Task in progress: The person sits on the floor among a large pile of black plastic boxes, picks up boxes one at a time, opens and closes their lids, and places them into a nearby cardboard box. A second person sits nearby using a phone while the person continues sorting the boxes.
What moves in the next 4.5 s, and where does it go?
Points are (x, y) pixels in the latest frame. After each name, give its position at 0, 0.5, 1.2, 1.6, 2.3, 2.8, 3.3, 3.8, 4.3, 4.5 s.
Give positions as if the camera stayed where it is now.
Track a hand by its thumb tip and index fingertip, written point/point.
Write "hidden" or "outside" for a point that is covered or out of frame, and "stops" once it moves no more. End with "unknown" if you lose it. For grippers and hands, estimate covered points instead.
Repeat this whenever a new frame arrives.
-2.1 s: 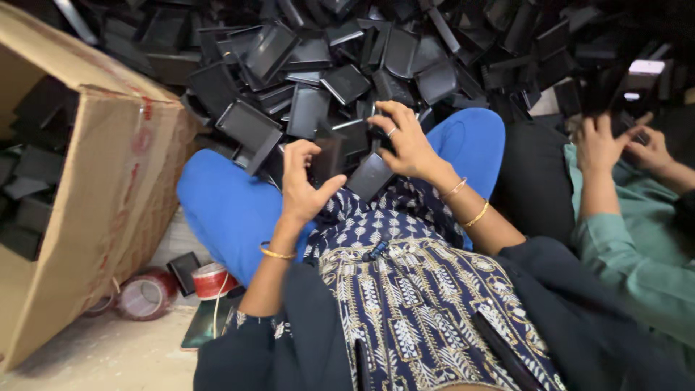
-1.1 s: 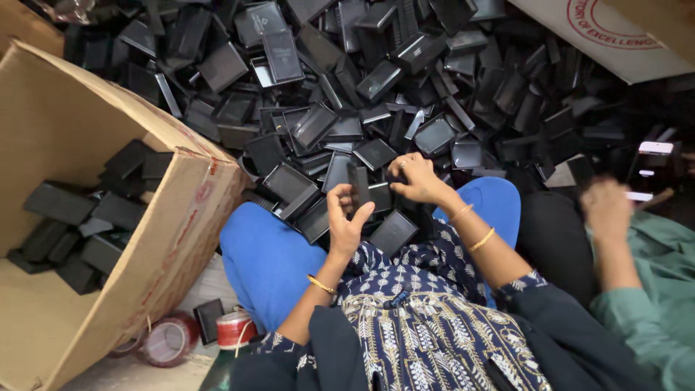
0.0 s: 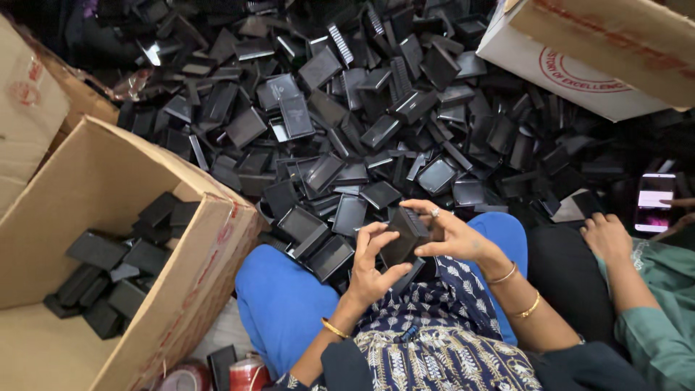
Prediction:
black plastic box half: (395, 245) (388, 230) hidden hidden hidden hidden hidden hidden hidden hidden
black plastic box half: (412, 227) (391, 222) hidden hidden hidden hidden hidden hidden hidden hidden
black plastic box half: (408, 274) (408, 274) (408, 274) (446, 243) (377, 256) (377, 245) (365, 232) (402, 241) (418, 238) (412, 242)
black plastic box half: hidden hidden hidden hidden hidden hidden (419, 149) (428, 230) (427, 229) (417, 233)
left hand: (409, 268)/(396, 233) (387, 237)/(373, 222) (342, 205)/(339, 198) (453, 251)/(437, 220) (361, 255)/(380, 241) (361, 247)/(378, 237) (365, 237)/(365, 218) (418, 267)/(413, 231) (406, 252)/(399, 228) (402, 255)/(390, 235)
right hand: (418, 254)/(401, 205) (406, 234)/(403, 205) (427, 281)/(405, 245) (465, 222)/(458, 207) (425, 191)/(423, 177) (421, 133)/(407, 106) (432, 170)/(432, 147) (426, 268)/(417, 203) (438, 237)/(429, 215) (423, 245)/(417, 231)

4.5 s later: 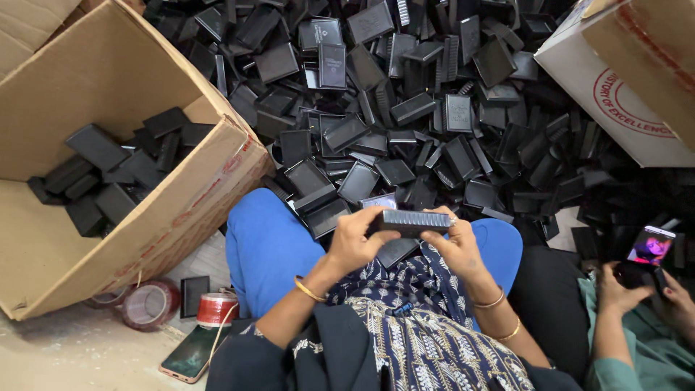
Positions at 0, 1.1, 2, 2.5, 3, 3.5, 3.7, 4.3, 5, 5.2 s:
black plastic box half: hidden hidden (402, 230) (356, 212) (344, 202) (393, 208) (391, 210) (393, 220) (402, 204) (385, 205)
black plastic box half: (458, 113) (458, 113) (458, 113) (458, 113) (447, 109) (423, 188) (431, 196) (432, 207) (412, 197) (393, 197)
left hand: (397, 235)/(391, 213) (390, 206)/(387, 195) (407, 245)/(403, 206) (372, 227)/(357, 193) (353, 217)/(346, 187) (396, 230)/(390, 191) (399, 234)/(394, 193) (404, 246)/(404, 208) (386, 221)/(378, 194) (367, 217)/(360, 197)
right hand: (419, 231)/(417, 216) (398, 242)/(412, 228) (419, 220)/(416, 222) (439, 167)/(447, 159) (429, 129)/(450, 106) (401, 232)/(420, 168) (404, 244)/(418, 174) (402, 253)/(419, 179) (409, 220)/(424, 174) (408, 217)/(410, 185)

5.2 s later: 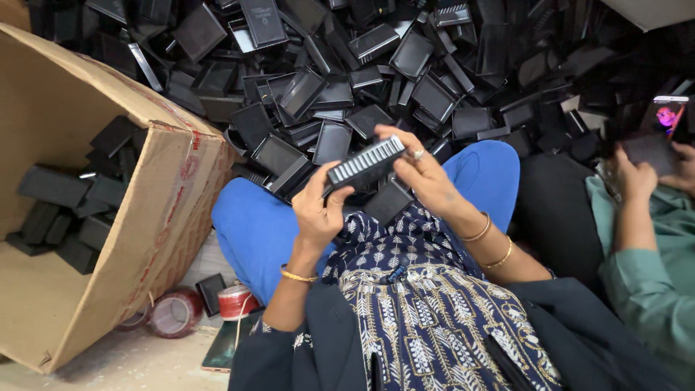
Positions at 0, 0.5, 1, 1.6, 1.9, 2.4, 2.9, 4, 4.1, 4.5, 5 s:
black plastic box half: (366, 164) (153, 140) hidden hidden hidden hidden hidden hidden hidden hidden hidden
black plastic box half: (367, 160) (154, 134) hidden hidden hidden hidden hidden hidden hidden hidden hidden
black plastic box half: hidden (358, 169) (362, 170) (362, 170) (359, 169) (343, 156) (357, 177) (411, 153) (407, 153) (411, 164) (439, 184)
black plastic box half: (412, 54) (412, 54) (412, 54) (412, 54) (414, 50) (410, 123) (416, 133) (427, 136) (426, 143) (417, 171) (436, 211)
left hand: (351, 183)/(337, 164) (142, 196)/(145, 171) (320, 161)/(305, 140) (370, 192)/(360, 161) (367, 183)/(351, 157) (355, 166)/(336, 139) (362, 161)/(352, 140) (402, 164)/(412, 137) (412, 178)/(401, 131) (424, 186)/(410, 144) (447, 238)/(436, 176)
right hand: (393, 170)/(387, 134) (373, 178)/(373, 138) (374, 185)/(368, 146) (378, 76)/(405, 54) (389, 72)/(405, 60) (408, 141)/(429, 110) (420, 148)/(441, 113) (418, 148)/(434, 117) (415, 152)/(428, 119) (424, 174)/(432, 132) (477, 176)/(468, 138)

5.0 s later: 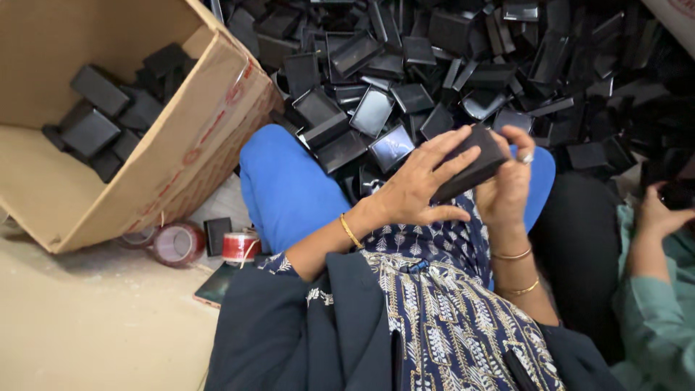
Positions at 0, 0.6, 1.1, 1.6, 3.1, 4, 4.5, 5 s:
black plastic box half: (469, 163) (444, 167) hidden hidden hidden hidden hidden hidden
black plastic box half: (475, 160) (446, 161) hidden hidden hidden hidden hidden hidden
black plastic box half: (411, 177) (411, 177) (411, 177) (420, 178) (447, 167) hidden hidden hidden
ribbed black plastic box half: hidden hidden hidden hidden hidden (352, 120) (379, 127) (370, 127)
open brown cardboard box: (130, 109) (130, 109) (130, 109) (130, 109) (142, 124) (144, 102) stops
left hand: (465, 217)/(471, 150) (414, 175)/(412, 152) (320, 104)/(320, 95) (424, 127)/(417, 108) (242, 139)/(222, 148) (378, 141)/(347, 103) (373, 132)/(368, 106) (371, 122)/(360, 108)
right hand: (510, 162)/(508, 128) (465, 178)/(473, 157) (457, 168)/(460, 153) (424, 179)/(437, 145) (462, 155)/(476, 135) (420, 119)/(439, 94) (399, 145)/(414, 120) (393, 147)/(410, 123)

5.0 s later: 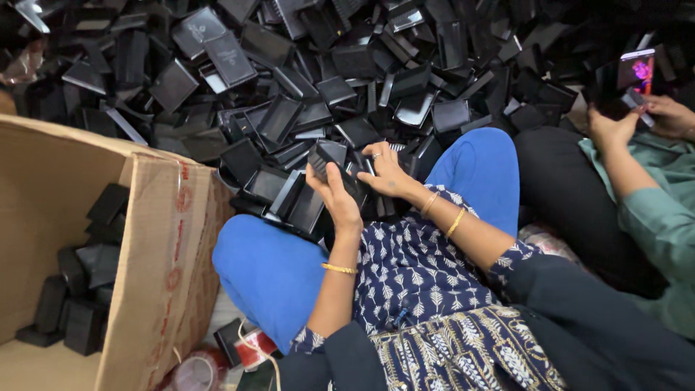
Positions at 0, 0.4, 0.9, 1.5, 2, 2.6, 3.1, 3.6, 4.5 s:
ribbed black plastic box half: (331, 172) (371, 172) (391, 173) (400, 177) (414, 175) (419, 159) (430, 162) (179, 151) hidden
black plastic box half: (371, 168) (385, 181) (398, 172) (406, 175) (421, 172) (422, 161) (433, 165) (183, 155) hidden
left hand: (330, 168)/(314, 159) (369, 165)/(359, 150) (394, 172)/(378, 146) (411, 187)/(393, 152) (430, 208)/(405, 154) (416, 190)/(401, 163) (416, 192)/(406, 164) (225, 191)/(200, 189) (375, 193)/(351, 156)
right hand: (361, 177)/(366, 149) (384, 164)/(380, 147) (403, 154)/(399, 128) (417, 142)/(399, 129) (436, 131)/(416, 131) (453, 121)/(426, 134) (475, 124)/(442, 146) (414, 142)/(410, 139) (397, 174)/(397, 149)

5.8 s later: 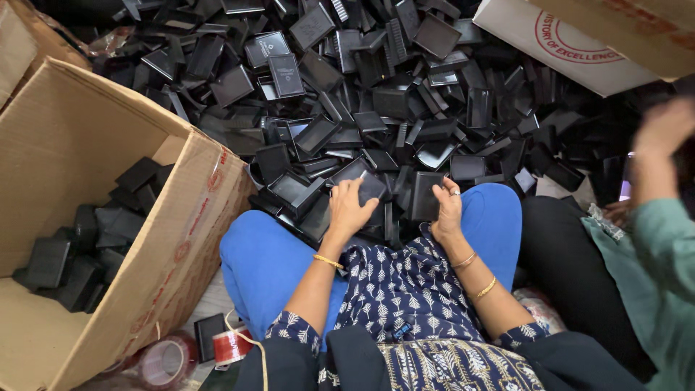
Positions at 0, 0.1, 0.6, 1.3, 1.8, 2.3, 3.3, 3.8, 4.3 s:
black plastic box half: (427, 195) (427, 196) (414, 206) (447, 232) (445, 224) (440, 215) (430, 199) (443, 209) (402, 215)
ribbed black plastic box half: hidden hidden hidden hidden hidden hidden hidden (357, 77) (386, 215)
left hand: (376, 202)/(361, 178) (377, 209)/(365, 184) (378, 215)/(368, 182) (391, 248)/(392, 228) (382, 231)/(384, 227) (362, 177)/(360, 172) (367, 66)/(349, 59) (364, 97)/(353, 82) (378, 221)/(383, 206)
right hand: (437, 184)/(440, 175) (434, 185)/(438, 176) (418, 192)/(422, 182) (444, 235)/(453, 206) (439, 245)/(436, 211) (433, 178)/(432, 173) (416, 219)/(430, 201) (437, 225)/(447, 202) (410, 252)/(412, 200)

